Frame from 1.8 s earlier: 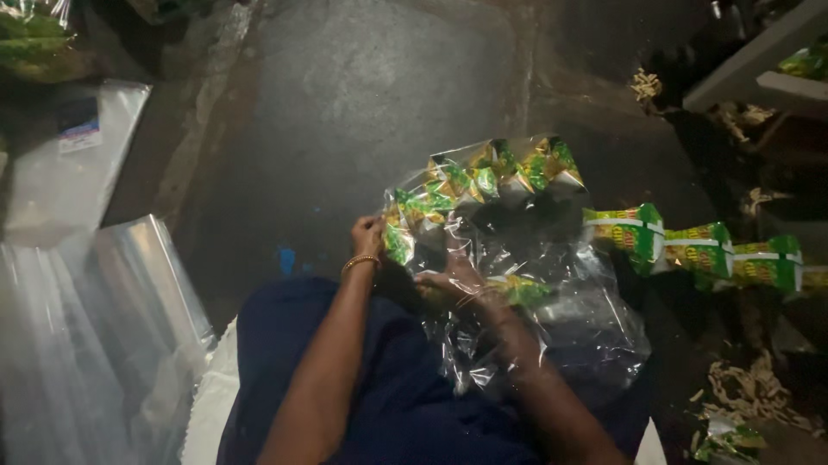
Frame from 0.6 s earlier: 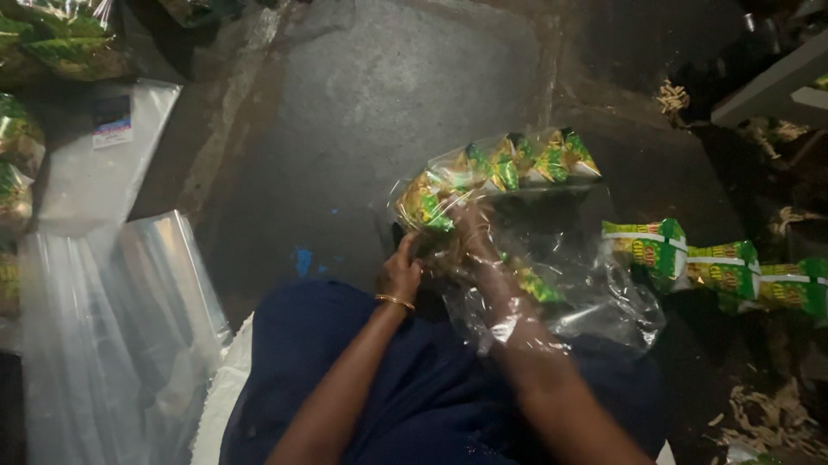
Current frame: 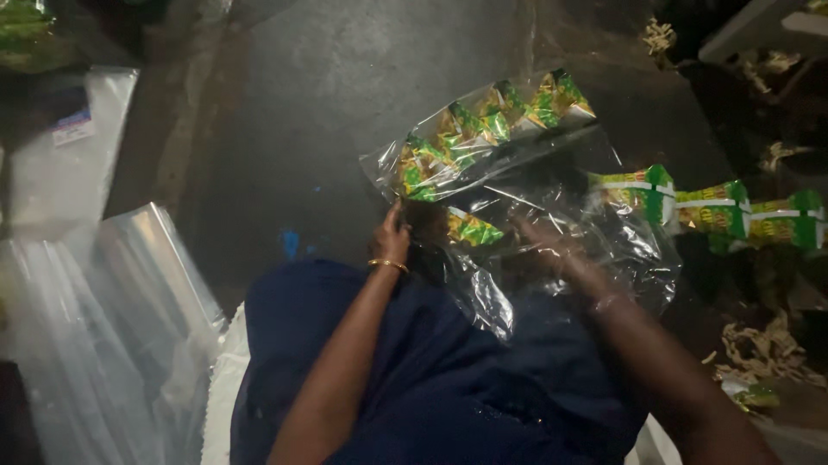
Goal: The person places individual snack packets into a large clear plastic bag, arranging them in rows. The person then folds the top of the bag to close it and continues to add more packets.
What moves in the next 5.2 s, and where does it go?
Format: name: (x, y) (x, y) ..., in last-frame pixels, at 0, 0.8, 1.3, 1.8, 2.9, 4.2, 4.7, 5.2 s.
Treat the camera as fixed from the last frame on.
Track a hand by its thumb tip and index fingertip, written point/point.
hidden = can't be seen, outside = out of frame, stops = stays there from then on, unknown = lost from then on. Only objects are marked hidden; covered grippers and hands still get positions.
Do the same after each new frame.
large clear plastic bag: (524, 204) (501, 204) (498, 204) (494, 205) (507, 213) (490, 217) (482, 211) (418, 121)
strip of green snack packets: (466, 136) (459, 143) (460, 146) (468, 147) (477, 143) (440, 174) (444, 153) (383, 67)
strip of green snack packets: (714, 211) (714, 211) (714, 211) (714, 211) (714, 211) (714, 211) (714, 211) (808, 214)
left hand: (408, 225)/(399, 200) (378, 201)/(401, 209) (380, 204)/(389, 195) (361, 222)/(362, 217) (414, 246)/(415, 245) (527, 238)/(541, 187) (554, 313)/(571, 298) (394, 144)/(385, 116)
right hand: (511, 252)/(516, 222) (430, 236)/(400, 203) (415, 217)/(399, 197) (413, 234)/(398, 191) (428, 232)/(440, 204) (474, 190)/(488, 169) (483, 161)/(493, 141) (609, 219)/(607, 199)

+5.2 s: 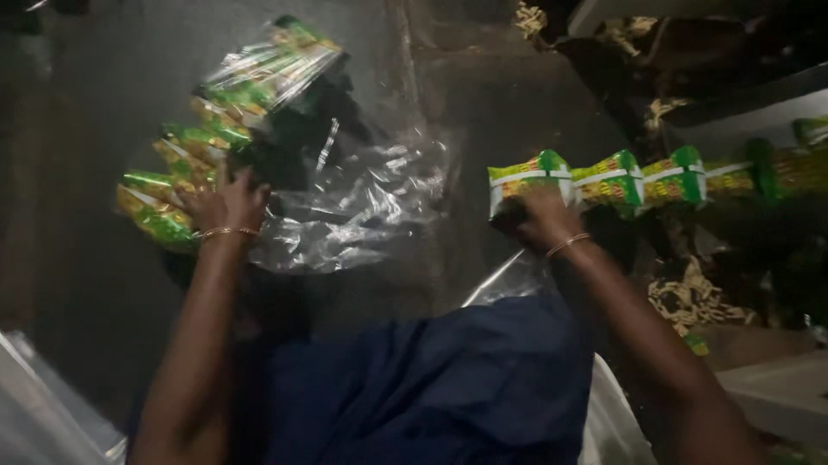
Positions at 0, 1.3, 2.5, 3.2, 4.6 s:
large clear plastic bag: (291, 161) (278, 165) (248, 184) (268, 222) (270, 243)
strip of green snack packets: (226, 116) (169, 245) stops
strip of green snack packets: (686, 177) (581, 263) (565, 263) (554, 325) (579, 358)
left hand: (274, 190)/(256, 164) (355, 287)/(341, 264) (253, 275)/(250, 266) (270, 277)/(264, 274) (263, 300)/(262, 299)
right hand: (518, 213)/(514, 191) (402, 309)/(388, 257) (394, 280)/(383, 234) (372, 365)/(348, 310) (415, 369)/(412, 291)

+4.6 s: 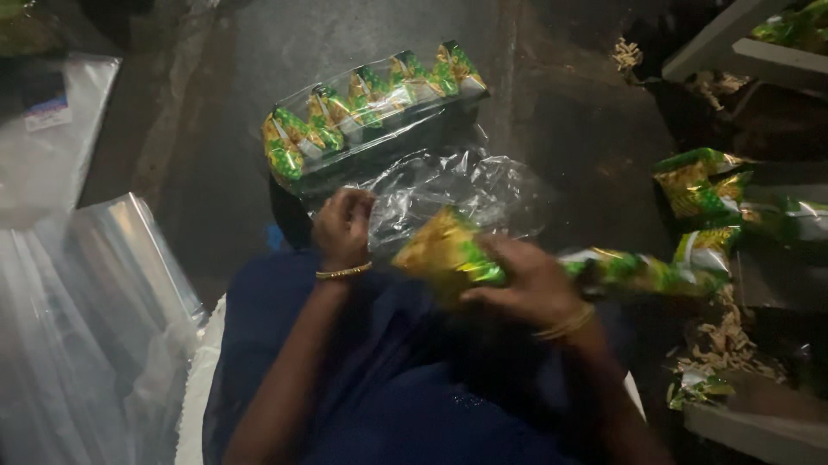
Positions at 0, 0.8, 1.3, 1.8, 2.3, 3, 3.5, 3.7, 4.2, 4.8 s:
large clear plastic bag: (395, 149) (401, 159) (389, 168) (393, 174) (401, 173) (403, 165) (417, 161) (423, 167) (413, 157) (416, 156)
strip of green snack packets: (634, 274) (615, 260) (623, 285) (620, 293) (633, 296) (571, 242) (563, 225) (556, 224) (553, 217) (503, 232)
left hand: (366, 199)/(364, 199) (371, 262)/(370, 253) (428, 268)/(420, 261) (439, 210)/(444, 205) (447, 216)/(446, 204) (445, 211)/(453, 200) (444, 204)/(450, 191) (440, 220)/(451, 207) (437, 227)/(444, 208) (431, 211)/(440, 203)
right hand: (471, 291)/(484, 230) (406, 220)/(421, 189) (446, 184)/(467, 163) (448, 178)/(465, 148) (531, 262)/(531, 228) (489, 254)/(472, 209) (454, 196)/(470, 180) (451, 170)/(471, 178) (565, 239)/(565, 197) (465, 231)/(442, 211)

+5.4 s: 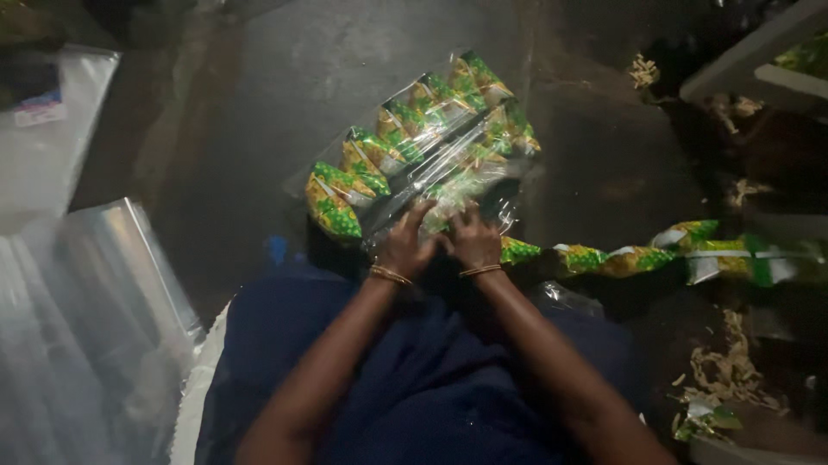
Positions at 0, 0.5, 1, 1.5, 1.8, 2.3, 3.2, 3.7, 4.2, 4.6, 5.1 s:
large clear plastic bag: (424, 158) (431, 151) (427, 148) (428, 144) (424, 140) (424, 140) (422, 131) (428, 132) (421, 132) stops
strip of green snack packets: (511, 245) (498, 230) (488, 224) (447, 229) (429, 221) (433, 186) (432, 169) (441, 158) (433, 160) (419, 160) (415, 162)
left hand: (426, 237)/(426, 202) (426, 240)/(425, 224) (423, 241)/(421, 222) (417, 234)/(415, 220) (414, 224)/(413, 214) (385, 227)/(380, 221) (389, 229)/(381, 213) (391, 233)/(384, 218) (387, 232)/(379, 222) (387, 230)/(380, 219) (377, 218)/(371, 220)
right hand: (440, 237)/(454, 210) (437, 210)/(452, 203) (500, 253)/(507, 202) (483, 266)/(456, 236) (448, 251)/(424, 237) (449, 222)/(423, 207) (416, 245)/(417, 210) (428, 238)/(430, 204) (473, 306)/(460, 273) (437, 286)/(410, 251) (407, 249)/(394, 222)

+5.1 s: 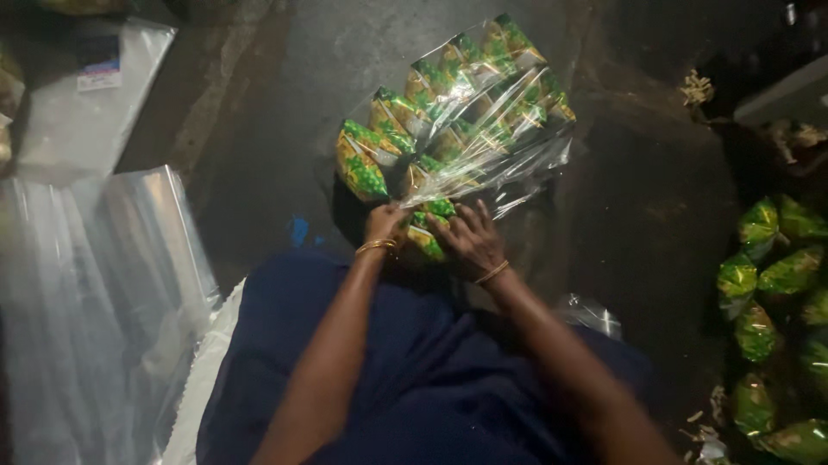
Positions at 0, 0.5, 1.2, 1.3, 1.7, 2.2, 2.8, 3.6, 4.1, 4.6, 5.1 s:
large clear plastic bag: (459, 127) (465, 132) (478, 134) (469, 129) (472, 150) (482, 150) (470, 145) (507, 124) (508, 125) (514, 130) (535, 173)
strip of green snack packets: (466, 152) (485, 145) (490, 148) (485, 144) (457, 145) (459, 148) (459, 148) (470, 112) (496, 114) (522, 110) (571, 180)
strip of green snack packets: (774, 310) (774, 310) (774, 310) (774, 310) (774, 310) (774, 310) (774, 310) (774, 310) outside (803, 313) (801, 337)
left hand: (410, 208)/(404, 209) (400, 209)/(390, 200) (406, 209)/(404, 199) (406, 216)/(405, 204) (421, 275)/(427, 261) (543, 239)/(564, 193) (560, 259)/(570, 255) (428, 170)/(443, 125) (431, 164)/(446, 117) (446, 158)/(457, 112) (445, 266)/(471, 254)
right hand: (439, 242)/(431, 213) (435, 237)/(430, 189) (427, 250)/(446, 216) (428, 252)/(445, 220) (391, 249)/(395, 220) (482, 210)/(499, 190) (478, 215)/(493, 195) (625, 246)/(627, 227) (721, 336)/(790, 328) (648, 322)/(696, 311) (710, 373)/(742, 360)

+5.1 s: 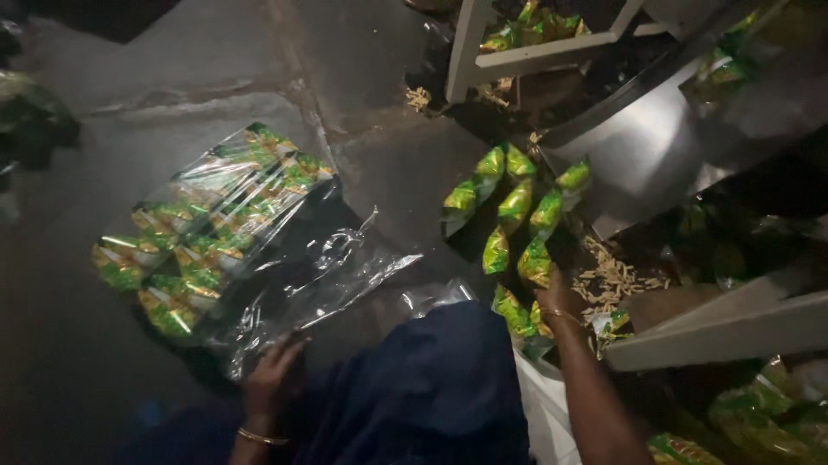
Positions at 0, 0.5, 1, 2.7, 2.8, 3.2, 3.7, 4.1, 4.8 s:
large clear plastic bag: (252, 252) (252, 252) (252, 252) (252, 252) (252, 252) (252, 252) (252, 252) (228, 253) (215, 263)
strip of green snack packets: (520, 232) (601, 315) (641, 406) (364, 402) (403, 453) (350, 379) (425, 421) (457, 351) (485, 274)
left hand: (294, 363)/(303, 339) (430, 359)/(422, 316) (531, 460)/(496, 337) (142, 361)/(65, 396) (197, 410)/(135, 379) outside/(110, 430) outside/(319, 403) (274, 362)/(274, 368) (210, 387)/(214, 351)
right hand: (542, 286)/(552, 261) (757, 347)/(759, 297) (701, 395)/(688, 334) outside/(596, 417) outside/(541, 404) (360, 429)/(337, 387) outside/(342, 402) (393, 388)/(373, 333) (343, 258)/(349, 259)

